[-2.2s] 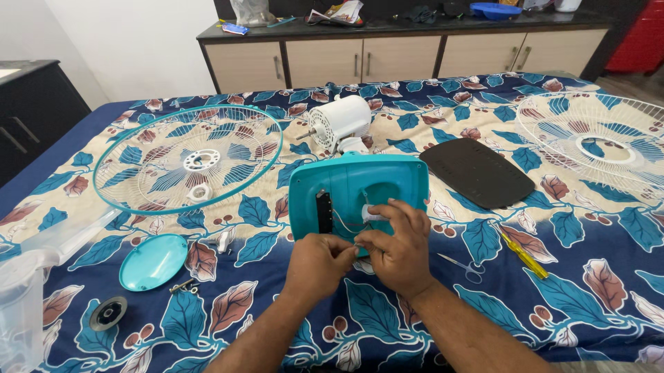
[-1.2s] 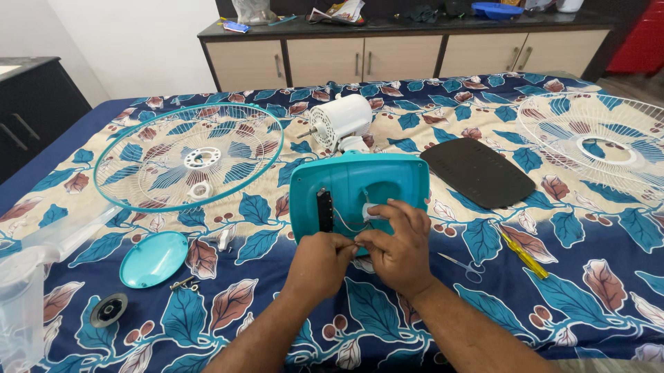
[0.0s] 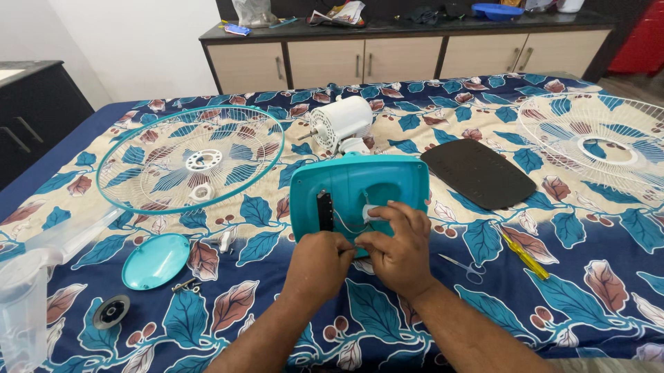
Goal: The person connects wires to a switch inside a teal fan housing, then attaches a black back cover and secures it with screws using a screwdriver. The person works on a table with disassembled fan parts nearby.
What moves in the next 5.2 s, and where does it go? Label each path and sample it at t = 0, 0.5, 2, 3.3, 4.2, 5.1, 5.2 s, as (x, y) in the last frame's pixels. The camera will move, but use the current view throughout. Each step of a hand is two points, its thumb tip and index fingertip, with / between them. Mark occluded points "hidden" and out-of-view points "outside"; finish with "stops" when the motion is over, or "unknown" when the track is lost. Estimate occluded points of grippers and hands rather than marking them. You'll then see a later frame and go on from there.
left hand: (352, 252)/(350, 253) (366, 263)/(344, 245) (352, 253)/(346, 255) (326, 222)/(312, 204) stops
right hand: (359, 244)/(360, 244) (360, 244)/(362, 242) (358, 243)/(362, 242) (344, 212)/(345, 209) (339, 210)/(344, 209) (335, 208)/(337, 207) (335, 209)/(336, 207)

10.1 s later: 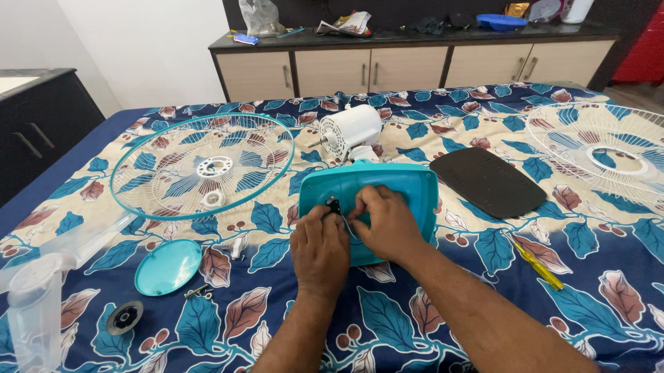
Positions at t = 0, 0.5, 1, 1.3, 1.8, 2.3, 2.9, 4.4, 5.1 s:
left hand: (342, 224)/(337, 219) (342, 226)/(338, 215) (340, 219)/(333, 215) (341, 221)/(333, 216) (332, 229)/(330, 218) (336, 235)/(336, 222) (333, 232)/(322, 211) (336, 233)/(327, 213) (313, 244)/(281, 218)
right hand: (353, 223)/(361, 208) (352, 221)/(359, 208) (350, 221)/(358, 207) (348, 220)/(358, 209) (348, 221)/(358, 208) (348, 227)/(358, 207) (347, 217)/(355, 207) (346, 217)/(349, 213) (500, 209)/(514, 189)

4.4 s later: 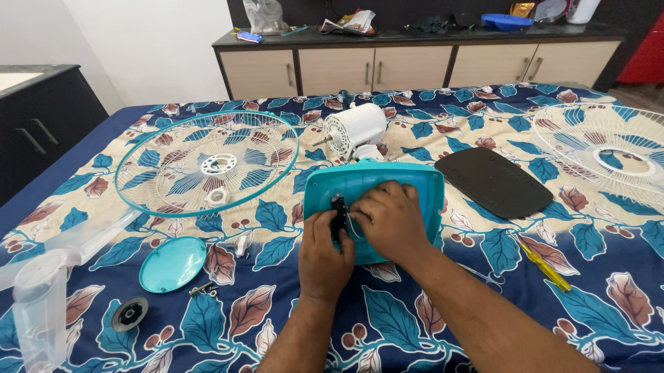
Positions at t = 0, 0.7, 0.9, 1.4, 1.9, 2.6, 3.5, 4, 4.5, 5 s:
white capacitor with wires: hidden (397, 219) (397, 219) (397, 219) (389, 215) (390, 206) (380, 207) (374, 207) stops
left hand: (342, 231)/(333, 211) (318, 242)/(286, 216) (327, 261)/(302, 234) (330, 245)/(317, 227) (339, 239)/(324, 204) (396, 213)/(384, 202) (384, 214)/(371, 206) (381, 212)/(365, 210) (372, 204)/(360, 206) (383, 215)/(366, 193)
right hand: (352, 215)/(354, 212) (506, 209)/(521, 189) (505, 229)/(513, 208) (424, 269)/(430, 242) (421, 224)/(426, 228) (416, 220)/(428, 206) (391, 192)/(389, 182) (383, 196)/(388, 201) (383, 208)/(380, 199) (395, 221)/(398, 200)

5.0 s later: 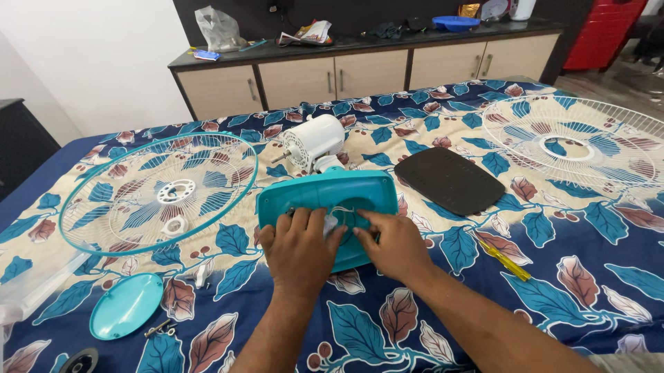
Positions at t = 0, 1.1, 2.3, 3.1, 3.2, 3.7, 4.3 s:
teal fan housing with white motor: (327, 218) (334, 216) (334, 216) (328, 182) (332, 181) (339, 182) (325, 175)
black back cover: (449, 180) (462, 174) (359, 220) (330, 232) (334, 230) (341, 232) (331, 228)
left hand: (343, 229)/(323, 208) (436, 270)/(429, 264) (289, 260)/(290, 234) (283, 253)/(264, 249) (288, 254)/(270, 251) (292, 255)/(266, 241) (281, 244)/(260, 242)
right hand: (357, 232)/(359, 211) (472, 212)/(472, 199) (445, 288)/(445, 269) (392, 232)/(401, 209) (396, 232)/(405, 212) (403, 231)/(412, 212) (393, 231)/(402, 212)

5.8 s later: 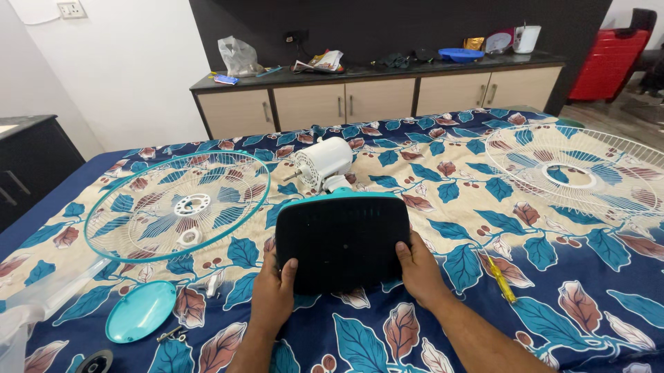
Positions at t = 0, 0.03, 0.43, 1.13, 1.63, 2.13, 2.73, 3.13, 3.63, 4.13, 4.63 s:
left hand: (294, 258)/(285, 242) (293, 258)/(285, 243) (291, 256)/(290, 241) (292, 216)/(293, 224) (292, 217)/(291, 228) (323, 256)/(294, 231) (319, 274)/(291, 242) (316, 279)/(292, 248) (316, 281)/(289, 243) (264, 280)/(248, 264) (166, 333)/(161, 322)
right hand: (398, 242)/(396, 228) (398, 242)/(396, 228) (397, 241)/(394, 231) (398, 244)/(396, 231) (380, 209)/(389, 202) (380, 210)/(391, 202) (376, 251)/(400, 218) (373, 251)/(397, 218) (375, 254)/(399, 220) (349, 277)/(366, 255) (239, 361)/(234, 344)

